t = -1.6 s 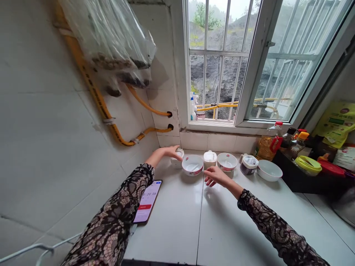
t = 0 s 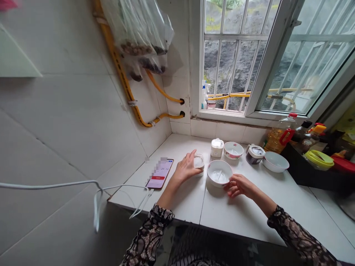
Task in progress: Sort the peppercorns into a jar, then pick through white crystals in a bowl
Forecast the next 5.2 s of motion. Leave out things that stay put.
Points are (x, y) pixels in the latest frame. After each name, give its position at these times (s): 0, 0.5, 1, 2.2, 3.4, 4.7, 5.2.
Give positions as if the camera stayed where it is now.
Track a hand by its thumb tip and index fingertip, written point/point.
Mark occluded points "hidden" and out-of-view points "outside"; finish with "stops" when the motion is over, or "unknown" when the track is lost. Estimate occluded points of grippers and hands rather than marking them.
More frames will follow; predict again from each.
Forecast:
clear flip-lid jar with cream rim: (197, 164) (197, 165) (198, 165) (199, 165) (204, 161) (220, 163) (222, 164)
small white plastic spoon: (220, 176) (219, 177) (219, 176) (244, 185) stops
left hand: (200, 171)/(197, 150) (198, 174)/(188, 151) (199, 174)/(197, 158) (203, 174)/(196, 161) (204, 169)/(202, 153) (214, 163)/(226, 162) (217, 166)/(231, 168)
right hand: (226, 179)/(225, 181) (225, 175)/(221, 176) (226, 171)/(223, 175) (243, 186)/(248, 187) (207, 142)/(212, 147) (236, 171)/(233, 168) (236, 173)/(234, 175)

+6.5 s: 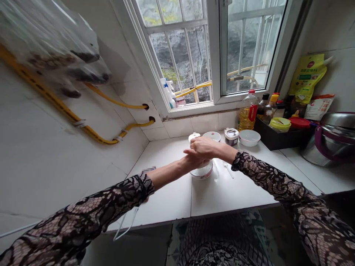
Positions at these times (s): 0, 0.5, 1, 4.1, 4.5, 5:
clear flip-lid jar with cream rim: hidden hidden (201, 161) (197, 156) (195, 147) (195, 151)
right hand: (179, 145)/(192, 148) (179, 143)/(193, 148) (178, 142)/(190, 147) (183, 128)/(187, 134) (204, 159)/(206, 151) (211, 157)/(210, 158)

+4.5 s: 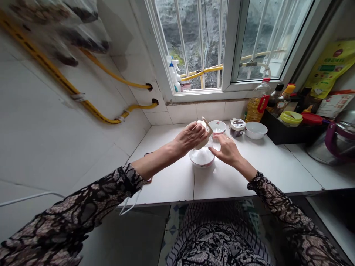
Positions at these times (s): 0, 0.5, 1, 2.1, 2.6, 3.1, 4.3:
clear flip-lid jar with cream rim: (203, 134) (202, 138) (200, 137) (192, 145) (193, 138) (202, 140) (199, 143)
left hand: (193, 138)/(210, 135) (194, 140)/(207, 137) (198, 146)/(204, 130) (198, 148)/(188, 133) (187, 141)/(198, 134) (193, 140)/(207, 136) (192, 143)/(205, 139)
right hand: (210, 147)/(212, 140) (217, 146)/(216, 147) (221, 132)/(220, 134) (191, 125)/(193, 127) (218, 136)/(210, 135) (223, 144)/(215, 139) (217, 148)/(213, 147)

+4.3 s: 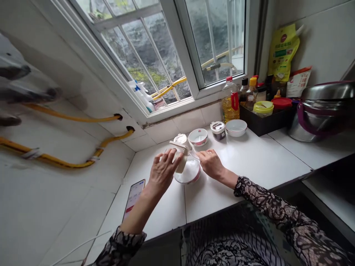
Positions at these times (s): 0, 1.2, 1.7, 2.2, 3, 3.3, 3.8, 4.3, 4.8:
clear flip-lid jar with cream rim: (179, 158) (158, 163) (162, 163) (158, 158) (168, 158) (170, 159) (172, 157) (172, 158) (173, 160)
white bowl with red pattern: (188, 171) (188, 171) (188, 171) (188, 171) (188, 171) (188, 171) (187, 168) (188, 169) (194, 165)
left hand: (171, 160)/(184, 152) (161, 170)/(164, 153) (164, 166)/(165, 151) (165, 160)/(158, 152) (175, 162)/(167, 153) (175, 163)/(168, 153) (176, 165)/(170, 150) (175, 168)/(171, 152) (174, 170)/(172, 155)
right hand: (201, 156)/(196, 156) (150, 134)/(156, 139) (177, 154)/(163, 149) (163, 148)/(155, 148) (196, 151)/(199, 157) (197, 151)/(196, 151) (194, 155)/(193, 151) (196, 158)/(193, 152) (203, 156)/(198, 148)

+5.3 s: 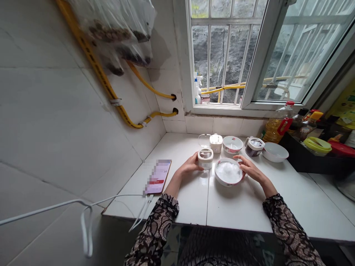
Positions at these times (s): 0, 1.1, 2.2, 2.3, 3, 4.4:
small white plastic spoon: hidden (250, 184) (252, 179) (256, 171) (247, 152) (256, 146)
left hand: (203, 169)/(205, 155) (194, 159)/(192, 143) (193, 150)/(191, 146) (192, 149)/(192, 148) (198, 159)/(206, 154) (245, 174)/(248, 170)
right hand: (239, 168)/(233, 158) (247, 154)/(248, 155) (254, 179)/(256, 184) (256, 174)/(259, 179) (253, 153)/(252, 152) (269, 149)/(261, 147)

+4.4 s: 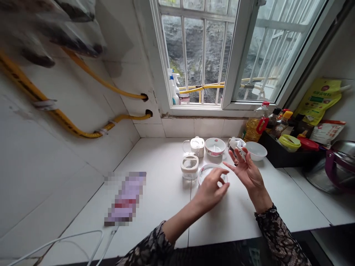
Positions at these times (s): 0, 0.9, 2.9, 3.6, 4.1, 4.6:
small white plastic spoon: (237, 150) (238, 165) (219, 162) (217, 164) (219, 164) (220, 163)
left hand: (227, 181)/(230, 176) (251, 184)/(245, 179) unknown
right hand: (250, 152)/(242, 149) (254, 173)/(244, 167) (228, 155)/(225, 159) (225, 158)/(223, 163) stops

